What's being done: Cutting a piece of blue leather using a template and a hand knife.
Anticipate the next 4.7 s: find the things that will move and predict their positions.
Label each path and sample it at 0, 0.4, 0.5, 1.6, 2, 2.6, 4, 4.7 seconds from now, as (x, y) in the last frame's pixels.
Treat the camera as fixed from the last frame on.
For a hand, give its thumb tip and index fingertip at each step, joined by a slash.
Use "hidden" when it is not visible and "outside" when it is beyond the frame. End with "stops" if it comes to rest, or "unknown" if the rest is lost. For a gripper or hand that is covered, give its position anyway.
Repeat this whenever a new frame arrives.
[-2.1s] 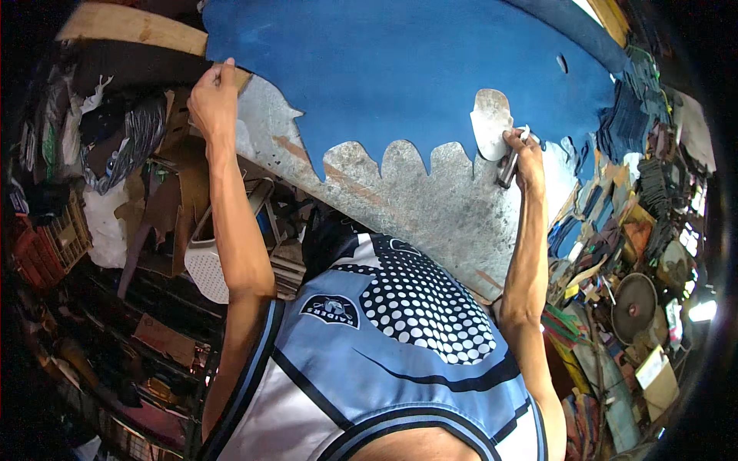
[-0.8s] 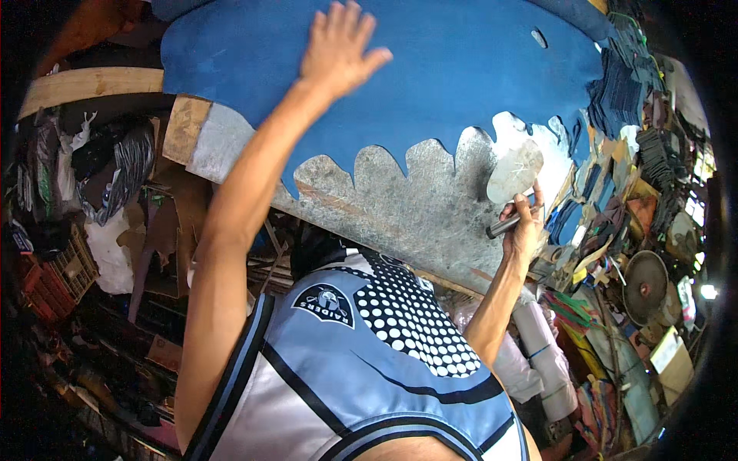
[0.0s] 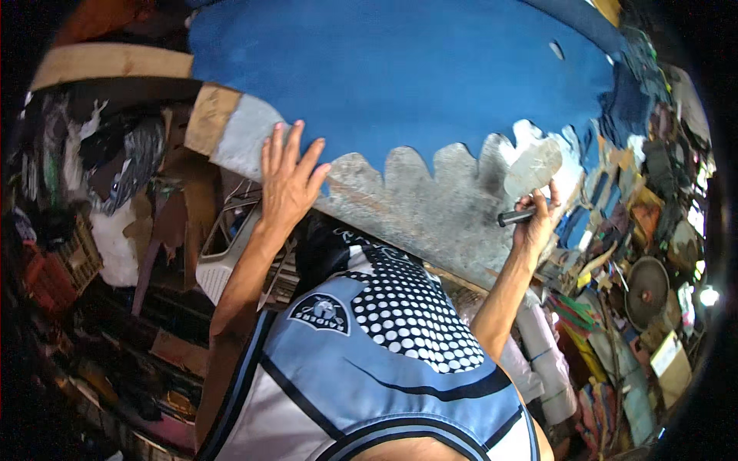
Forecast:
flat metal pattern template: (533, 167) (484, 128) (459, 120) (336, 110) (330, 113) (329, 112) (300, 133) (429, 160)
dark-handled hand knife: (522, 214) (493, 185) (475, 178) (381, 106) (372, 165) (372, 166) (342, 180) (472, 207)
left hand: (325, 165)/(318, 140) (323, 174)/(314, 151) (323, 172)/(313, 149) (333, 155)/(298, 110) (329, 155)/(296, 111) (327, 154)/(300, 110) (316, 161)/(285, 118) (370, 220)/(364, 175)
right hand: (538, 190)/(550, 179) (500, 150)/(508, 137) (481, 141)/(488, 126) (368, 112)/(365, 93) (366, 168)/(367, 135) (365, 166)/(364, 132) (335, 176)/(334, 156) (466, 180)/(466, 173)

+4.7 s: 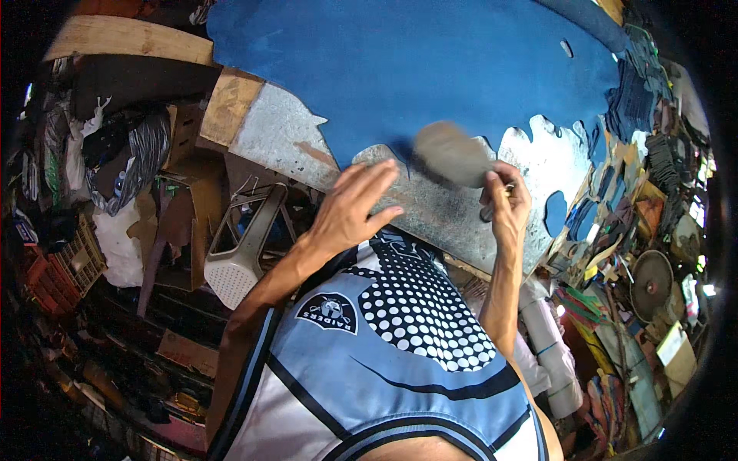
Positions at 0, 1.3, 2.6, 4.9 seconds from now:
flat metal pattern template: (454, 154) (371, 110) (334, 70) (478, 101)
dark-handled hand knife: (496, 201) (421, 141) hidden (491, 170)
left hand: (398, 213)/(393, 167) (362, 168)/(348, 141) (309, 105)/(290, 87) (332, 93)/(314, 59)
right hand: (490, 175)/(490, 167) (396, 141)/(403, 116) (354, 41)/(342, 24) (494, 129)/(493, 123)

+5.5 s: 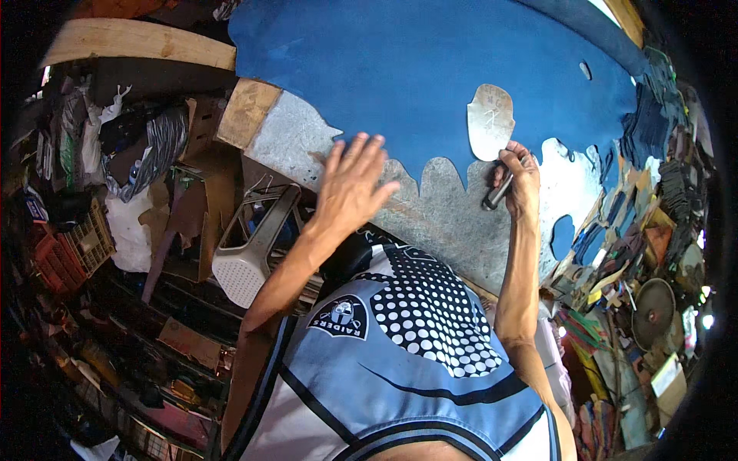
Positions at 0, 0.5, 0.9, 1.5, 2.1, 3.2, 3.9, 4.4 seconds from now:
flat metal pattern template: (490, 122) (376, 116) (371, 122) (373, 122) (374, 123) stops
dark-handled hand knife: (499, 190) (427, 163) (415, 154) (405, 181) (406, 179) hidden (372, 173) (368, 131)
left hand: (398, 186)/(381, 152) (360, 155)/(335, 119) (363, 156)/(343, 103) (359, 158)/(347, 106) (359, 157)/(347, 103) (353, 151)/(353, 125) (443, 129)/(410, 114) (451, 123)/(402, 129)
right hand: (503, 149)/(503, 143) (405, 141)/(407, 130) (397, 150)/(407, 127) (394, 178)/(402, 147) (398, 178)/(403, 148) (392, 175)/(398, 142) (364, 177)/(369, 154) (361, 134)/(370, 115)

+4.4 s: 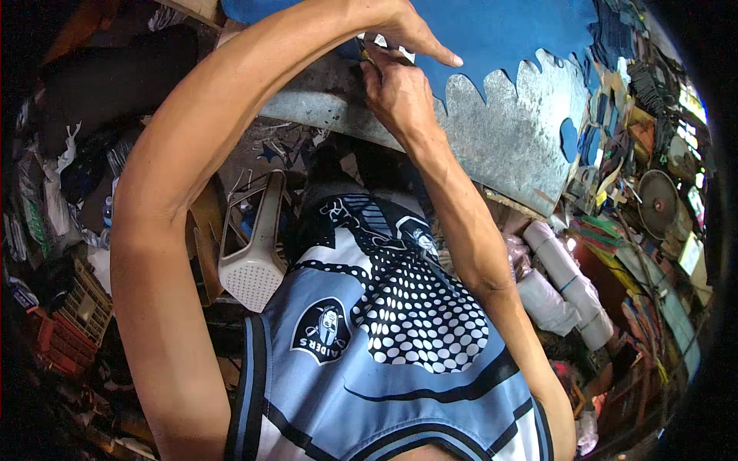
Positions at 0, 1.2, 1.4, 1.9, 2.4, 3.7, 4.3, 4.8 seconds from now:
dark-handled hand knife: (371, 63) (380, 73) (385, 84) (410, 104) (409, 104) (404, 95) (414, 88) (415, 81)
left hand: (463, 37)/(401, 60) (457, 68)/(412, 36) (458, 72)/(417, 46) (455, 70)/(409, 48) (424, 62)/(372, 57) (366, 87)/(368, 62) (369, 87)/(367, 64) (371, 92)/(374, 64)
right hand: (367, 67)/(369, 47) (381, 80)/(380, 63) (385, 90)/(386, 73) (402, 101)/(400, 86) (406, 109)/(400, 90) (422, 99)/(401, 88) (422, 89)/(400, 82) (427, 79)/(404, 76)

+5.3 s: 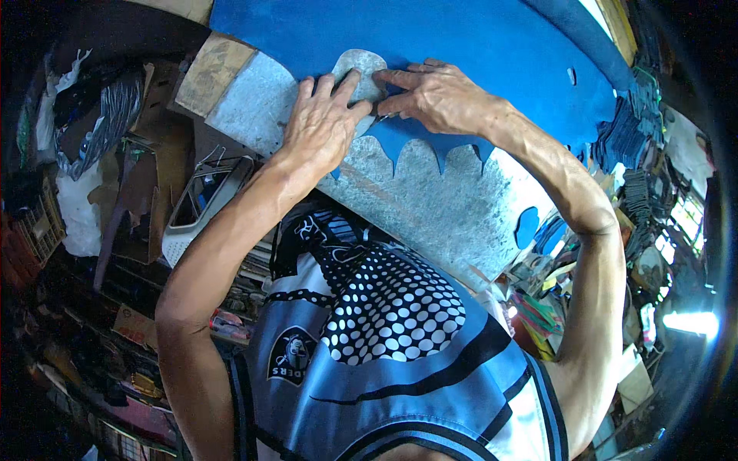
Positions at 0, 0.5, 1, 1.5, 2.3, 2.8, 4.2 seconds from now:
dark-handled hand knife: (391, 115) (399, 101) (406, 80) (413, 54) (355, 76) (361, 75) (363, 46)
right hand: (405, 110)/(382, 103) (408, 97)/(390, 94) (421, 76)/(396, 75) (423, 69)/(402, 60) (363, 79)/(348, 65) (363, 72)/(349, 61) (375, 45)/(355, 40)

